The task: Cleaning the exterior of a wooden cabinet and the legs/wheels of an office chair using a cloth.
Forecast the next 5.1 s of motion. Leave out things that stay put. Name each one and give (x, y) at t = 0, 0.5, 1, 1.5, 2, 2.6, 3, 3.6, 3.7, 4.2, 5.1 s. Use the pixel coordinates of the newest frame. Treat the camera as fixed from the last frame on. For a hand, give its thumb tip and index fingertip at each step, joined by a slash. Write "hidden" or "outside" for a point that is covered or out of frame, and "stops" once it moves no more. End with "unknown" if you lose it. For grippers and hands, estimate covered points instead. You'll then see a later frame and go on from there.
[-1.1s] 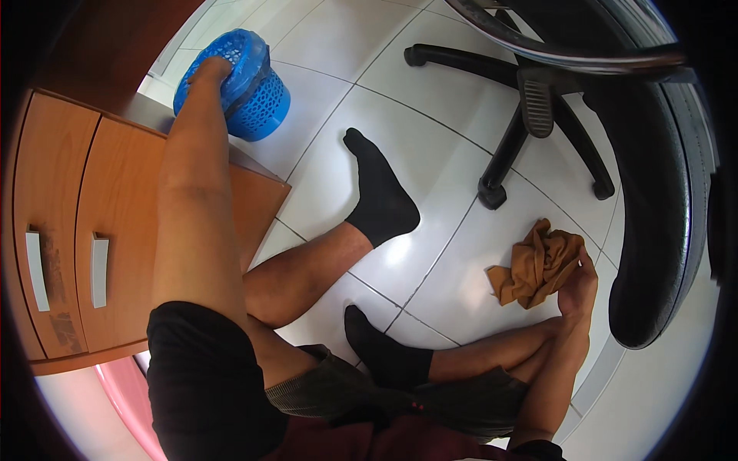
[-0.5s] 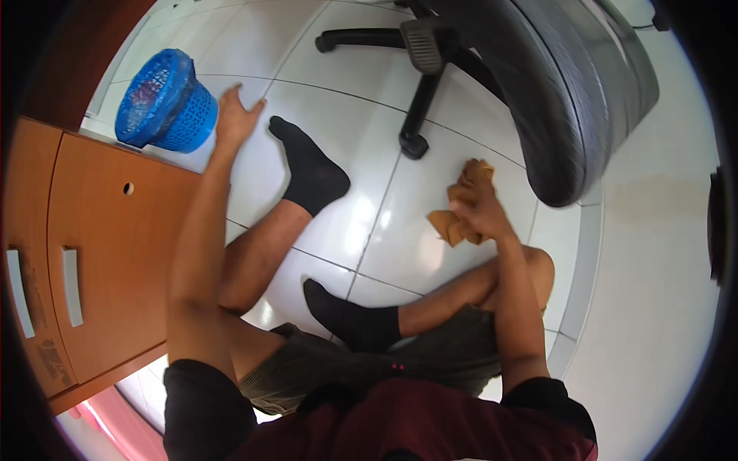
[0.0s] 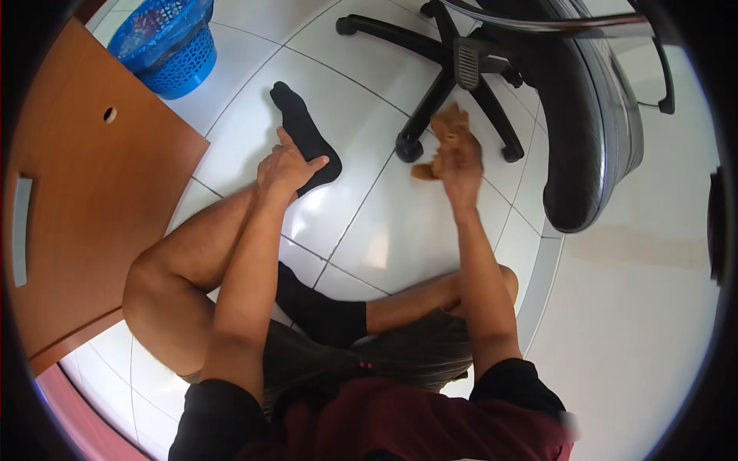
brown cleaning cloth: (446, 138) (492, 69) (494, 129) (477, 162) (466, 154) (385, 199) (459, 135) (502, 104) (486, 79) (476, 77) (443, 78)
left hand: (324, 161)/(276, 132) (339, 143)/(294, 135) (325, 143)/(285, 140) (325, 143)/(284, 139) (323, 142)/(282, 138) (324, 144)/(285, 137) (322, 143)/(285, 137) (326, 143)/(286, 133) (327, 141)/(287, 132) (329, 142)/(290, 134) (329, 142)/(292, 136)
right hand: (444, 154)/(451, 134) (496, 84)/(494, 75) (499, 138)/(511, 125) (463, 170)/(474, 164) (460, 166)/(468, 154) (396, 217)/(400, 206) (458, 146)/(469, 133) (526, 102)/(527, 95) (512, 73)/(518, 63) (486, 58)/(490, 39) (470, 55)/(492, 47)

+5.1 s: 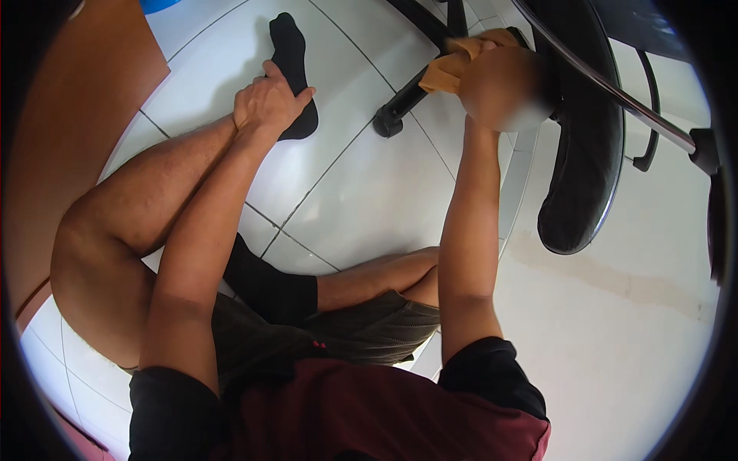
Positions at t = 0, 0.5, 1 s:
brown cleaning cloth: (461, 63) (473, 66) (428, 165)
left hand: (309, 93)/(267, 77) (308, 92)/(265, 75) (312, 86)/(289, 50)
right hand: (501, 54)/(520, 55) (508, 40)/(502, 37) (454, 143)/(453, 137)

